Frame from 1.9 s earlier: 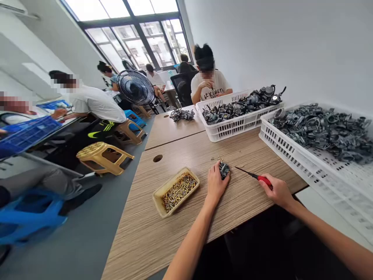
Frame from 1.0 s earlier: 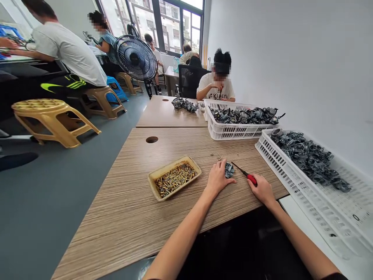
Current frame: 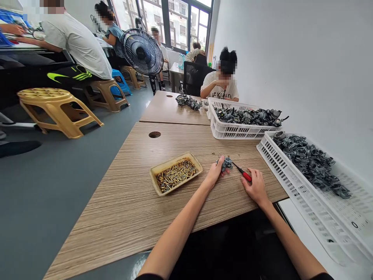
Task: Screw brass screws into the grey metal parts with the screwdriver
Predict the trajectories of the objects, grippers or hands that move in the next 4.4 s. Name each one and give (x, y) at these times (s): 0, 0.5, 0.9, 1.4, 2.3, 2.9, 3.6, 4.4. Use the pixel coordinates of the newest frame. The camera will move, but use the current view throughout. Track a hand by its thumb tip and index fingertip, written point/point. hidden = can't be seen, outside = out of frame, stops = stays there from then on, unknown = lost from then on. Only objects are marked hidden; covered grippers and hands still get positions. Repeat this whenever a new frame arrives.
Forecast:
grey metal part: (226, 163) (234, 175) (278, 185) outside hidden hidden hidden hidden
left hand: (225, 155)/(229, 168) (238, 180)/(232, 172) (233, 174)/(232, 173) (231, 179)/(232, 178) (231, 180)/(230, 178) (230, 180)/(231, 179) (231, 180)/(232, 181) (235, 180)/(236, 176)
right hand: (243, 177)/(245, 170) (238, 166)/(233, 169) (281, 176)/(278, 176) outside unknown

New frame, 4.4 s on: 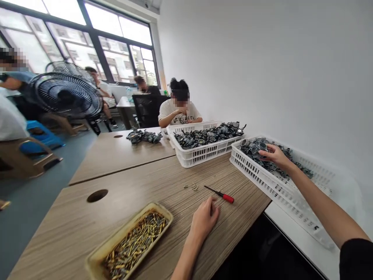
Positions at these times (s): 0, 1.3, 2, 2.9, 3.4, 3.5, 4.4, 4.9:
grey metal part: (264, 149) (213, 199) (212, 197) (211, 197) (211, 196) (210, 198) (216, 198) (216, 197)
left hand: (217, 207)/(218, 202) (217, 203)/(214, 191) (219, 204)/(211, 189) (218, 204)/(212, 190) (217, 203)/(210, 187) (217, 203)/(210, 188) (219, 203)/(219, 192) (217, 200)/(218, 190)
right hand: (260, 151)/(259, 145) (228, 188)/(220, 185) (211, 174)/(209, 173) (218, 173)/(216, 175) (212, 190)/(211, 189) (212, 193)/(210, 193) (219, 199)/(214, 202) (229, 195)/(224, 185)

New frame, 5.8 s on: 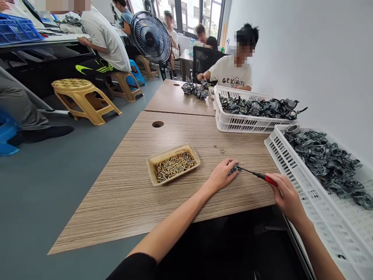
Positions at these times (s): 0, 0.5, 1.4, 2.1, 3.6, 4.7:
red-handled screwdriver: (259, 175) (260, 178) (259, 178) (253, 176) (255, 186) (254, 180)
grey metal part: (234, 169) (234, 168) (235, 169) (227, 162) (228, 166) (227, 165)
left hand: (237, 171)/(240, 163) (237, 171)/(240, 163) (237, 171)/(239, 163) (228, 160)/(226, 152) (234, 169)/(227, 160) (233, 167)/(228, 157)
right hand: (271, 183)/(264, 175) (274, 185)/(264, 177) (269, 186)/(263, 177) (258, 183)/(256, 180) (259, 193)/(255, 187) (259, 183)/(258, 188)

